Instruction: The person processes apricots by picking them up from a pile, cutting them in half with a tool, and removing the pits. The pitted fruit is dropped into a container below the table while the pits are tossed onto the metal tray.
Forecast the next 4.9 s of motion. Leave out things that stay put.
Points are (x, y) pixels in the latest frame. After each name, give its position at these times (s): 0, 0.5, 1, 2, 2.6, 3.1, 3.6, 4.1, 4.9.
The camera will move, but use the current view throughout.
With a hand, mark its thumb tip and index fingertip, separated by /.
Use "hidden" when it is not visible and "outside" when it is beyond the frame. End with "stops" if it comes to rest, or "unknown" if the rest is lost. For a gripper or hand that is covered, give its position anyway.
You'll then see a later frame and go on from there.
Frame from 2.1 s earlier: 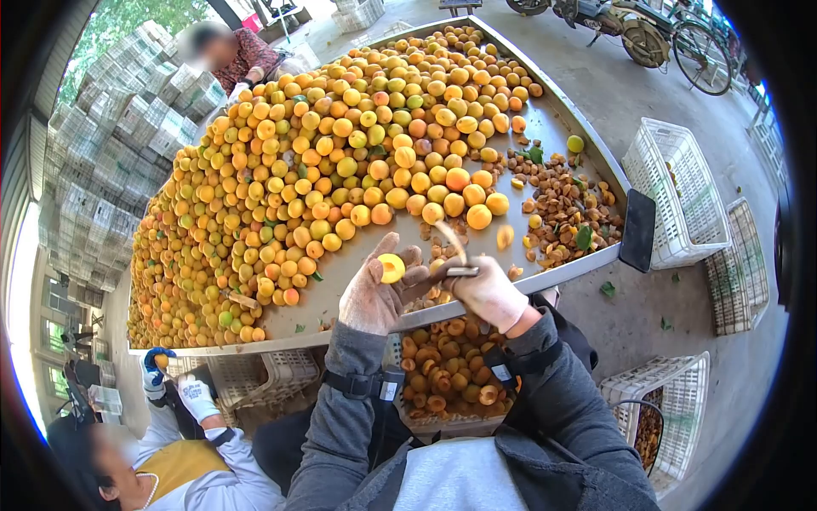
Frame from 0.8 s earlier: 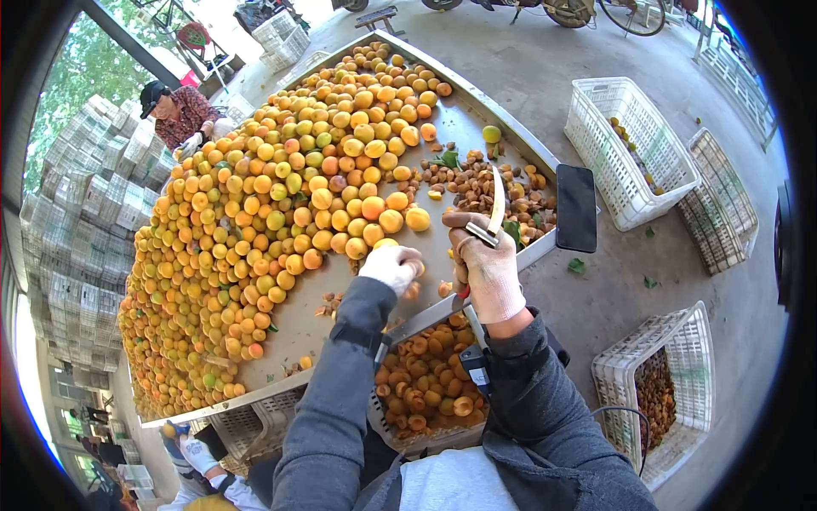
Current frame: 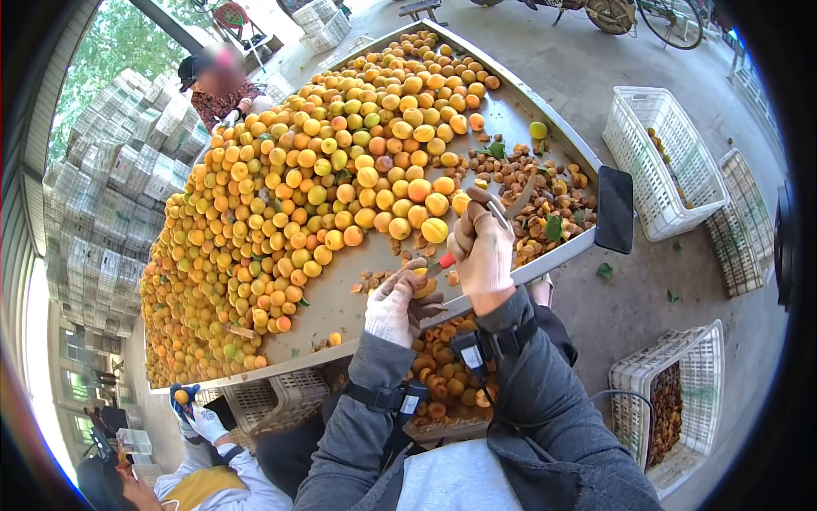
curved knife with red-handled pitting tip: (495, 220) (479, 223) (507, 227) (519, 212) (407, 294) (411, 286) (400, 294) (429, 270) (469, 253)
cut apricot piece: (423, 282) (373, 267) (324, 270) hidden hidden hidden hidden hidden hidden
yellow-orange apricot: (434, 230) (434, 230) (434, 230) (434, 226) (377, 274) (394, 282) (386, 286) (394, 294) (378, 311)
left hand: (404, 274)/(418, 265) (372, 272)/(370, 254) (329, 274)/(322, 259) (433, 235)/(428, 214) (376, 278)/(380, 253) (414, 293)/(388, 257) (401, 297)/(382, 258) (414, 312)/(387, 268) (361, 291)/(382, 286)
right hand: (472, 207)/(468, 193) (466, 200)/(464, 188) (494, 205)/(489, 188) (496, 215)/(487, 204) (404, 306)/(396, 301) (403, 300)/(404, 295) (400, 323)/(397, 324) (392, 294)/(395, 272) (438, 251)/(427, 239)

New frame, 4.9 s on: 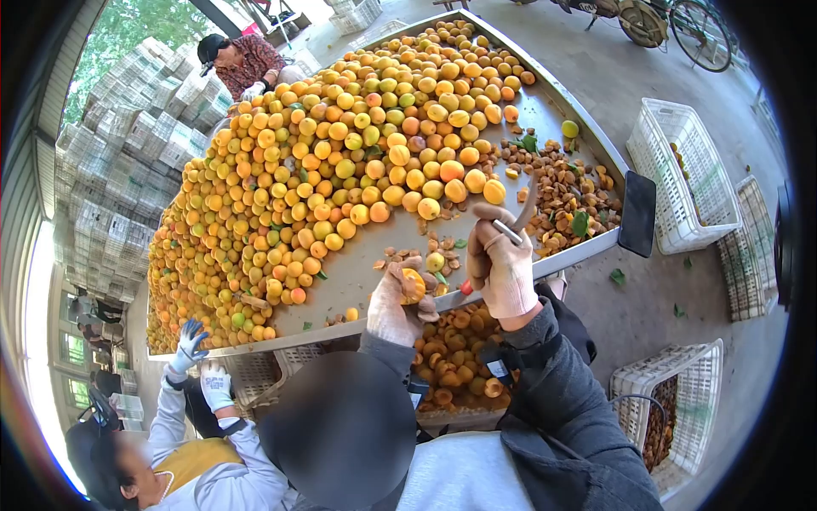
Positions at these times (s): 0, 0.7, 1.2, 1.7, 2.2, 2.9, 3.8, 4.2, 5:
curved knife with red-handled pitting tip: (508, 234) (455, 263) (427, 263) (425, 274) (515, 216) (502, 224) (428, 273) (433, 277) (438, 283)
yellow-orange apricot: (410, 285) (434, 296) (409, 264) (406, 286) hidden hidden hidden hidden hidden
yellow apricot: (429, 208) (429, 208) (429, 208) (429, 208) (429, 208) (427, 216) (410, 262) (415, 265) (416, 272)
left hand: (393, 264)/(414, 262) (416, 267)/(447, 271) (386, 246)/(401, 243) (392, 272)/(407, 266) (383, 273)/(373, 259) (427, 222)/(424, 198) (432, 273)/(406, 242) (431, 285)/(417, 244) (430, 290)/(410, 249)
right hand: (479, 228)/(468, 216) (473, 216)/(469, 202) (428, 272)/(428, 253) (417, 283)/(416, 273) (482, 214)/(481, 217) (477, 231)/(472, 224) (421, 283)/(417, 277) (412, 301)/(409, 300) (418, 292)/(417, 283)

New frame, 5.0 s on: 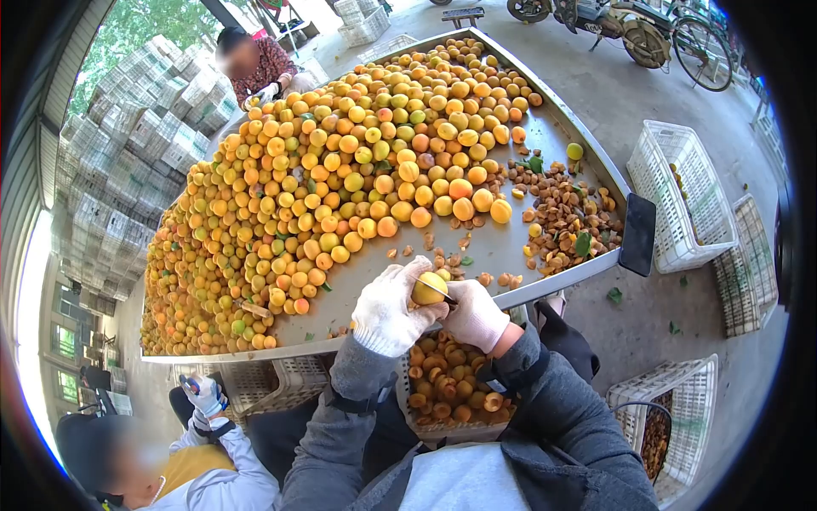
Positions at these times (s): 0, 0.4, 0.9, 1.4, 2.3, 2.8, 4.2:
yellow apricot: (429, 287) (428, 289) (433, 280) (431, 282) (413, 277) (430, 283) (432, 278)
left hand: (442, 305)/(424, 265) (445, 303)/(424, 261) (451, 302)/(424, 255) (446, 296)/(426, 257) (412, 291)/(417, 258) (448, 297)/(422, 255) (444, 292)/(432, 252)
right hand: (428, 307)/(427, 298) (424, 308)/(421, 296) (428, 306)/(425, 297) (427, 305)/(426, 292) (432, 316)/(421, 309) (423, 308)/(421, 305) (425, 320)/(417, 321)

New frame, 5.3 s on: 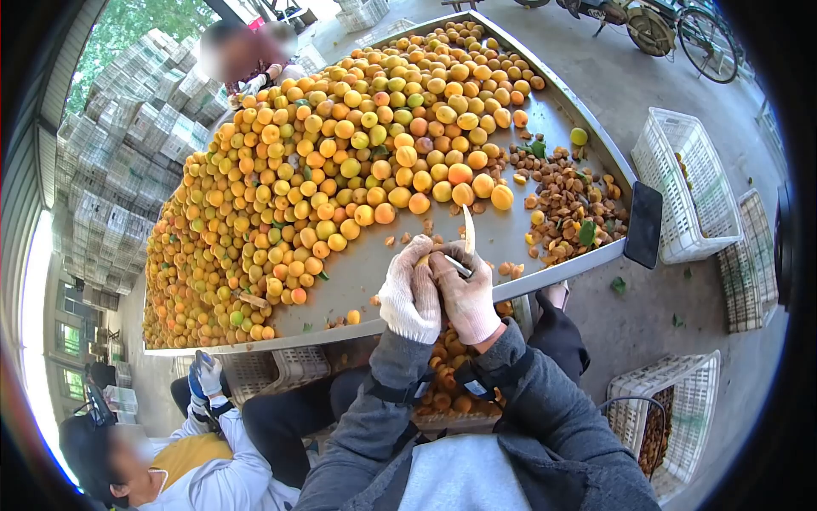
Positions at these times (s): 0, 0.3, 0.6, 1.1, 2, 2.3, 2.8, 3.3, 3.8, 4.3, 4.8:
curved knife with red-handled pitting tip: (466, 262) (459, 262) (455, 264) (463, 254) (454, 266) (444, 303) (444, 297) (444, 295) (435, 295) (436, 303) (439, 308)
yellow apricot: (428, 266) (430, 264) (427, 271) (430, 266) (418, 278) (407, 275) (422, 283) (426, 290) (415, 287) (415, 282) (404, 283)
left hand: (421, 267)/(425, 246) (407, 265)/(414, 247) (427, 286)/(422, 247) (426, 274)/(427, 246) (400, 280)/(410, 253) (397, 288)/(399, 255) (428, 296)/(403, 259) (439, 303)/(414, 254) (430, 299)/(424, 260) (420, 295)/(402, 253) (430, 304)/(412, 261)
right hand: (433, 256)/(432, 254) (427, 264)/(430, 260) (427, 272)/(429, 266) (437, 262)/(435, 264) (429, 269)/(435, 254) (433, 312)/(421, 301) (422, 313)/(424, 308) (419, 322)/(417, 320) (420, 334)/(415, 331) (429, 311)/(424, 302) (437, 325)/(428, 313)

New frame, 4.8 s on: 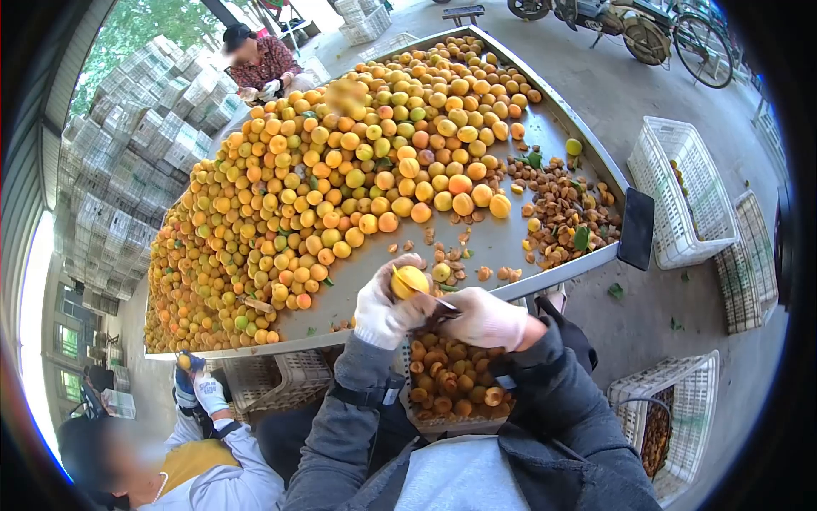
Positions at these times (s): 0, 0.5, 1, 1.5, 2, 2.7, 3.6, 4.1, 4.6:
curved knife with red-handled pitting tip: (440, 308) (479, 264) (467, 261) (458, 266) (447, 284) (494, 259) (460, 265) (450, 260) (499, 233)
yellow apricot: (408, 282) (449, 292) (439, 285) (433, 275) (382, 287) (437, 320) (445, 338) (447, 339) (424, 302)
left hand: (433, 301)/(416, 263) (461, 310)/(445, 262) (447, 295)/(434, 258) (420, 269)/(422, 261) (354, 267)/(391, 264) (422, 288)/(450, 296) (446, 300)/(460, 303) (458, 311)/(464, 298) (409, 279)/(432, 267)
right hand: (439, 323)/(430, 313) (450, 278)/(443, 270) (445, 270)/(434, 273) (434, 271)/(428, 277) (435, 298)/(431, 287) (469, 243)/(459, 227) (434, 287)/(417, 280) (429, 283)/(408, 271) (467, 236)/(456, 220)

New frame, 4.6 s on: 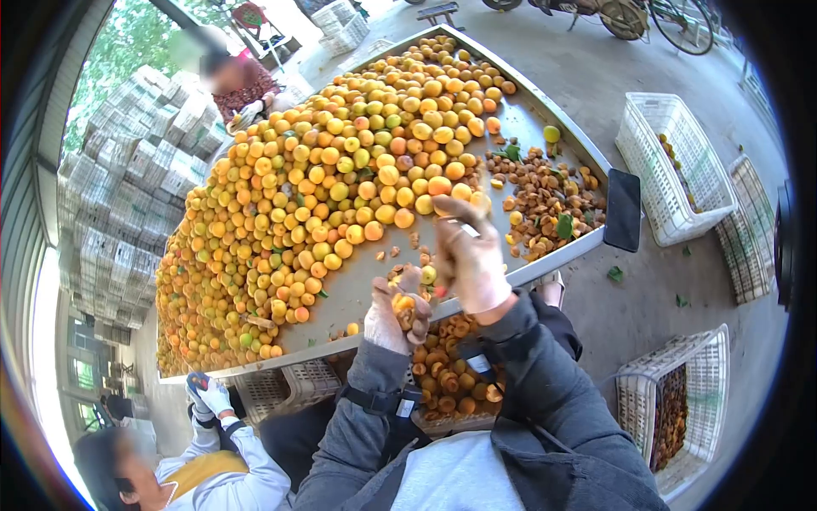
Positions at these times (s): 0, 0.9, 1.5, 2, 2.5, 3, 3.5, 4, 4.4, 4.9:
curved knife with red-handled pitting tip: (465, 234) (422, 308) (415, 296) (407, 295) (460, 264) (528, 236) (531, 231) (531, 229) (494, 242) (439, 279)
yellow apricot: (403, 307) (394, 299) (385, 299) (380, 299) (372, 335) hidden hidden hidden hidden hidden
orange apricot: (461, 193) (461, 193) (461, 193) (461, 193) (461, 193) (461, 193) (461, 193) (444, 210) (429, 227) (393, 273)
small heap of apricot pits and scraps: (415, 270) (415, 270) (415, 270) (415, 270) (415, 270) (415, 270) (485, 251) (495, 254) stops
left hand: (384, 286)/(410, 271) (416, 306)/(392, 251) (386, 282)/(386, 253) (341, 269)/(368, 256) (351, 311)/(377, 304) (339, 310)/(331, 302) (465, 278)/(462, 252) (454, 212)/(443, 193) (424, 233)/(421, 211) (391, 287)/(385, 254)
right hand: (431, 240)/(421, 225) (407, 291)/(396, 298) (396, 303)/(386, 305) (388, 308)/(377, 289) (429, 241)/(430, 231) (516, 203)/(506, 197) (517, 203)/(510, 196) (510, 226)/(504, 211) (470, 248)/(469, 239) (423, 292)/(417, 285)

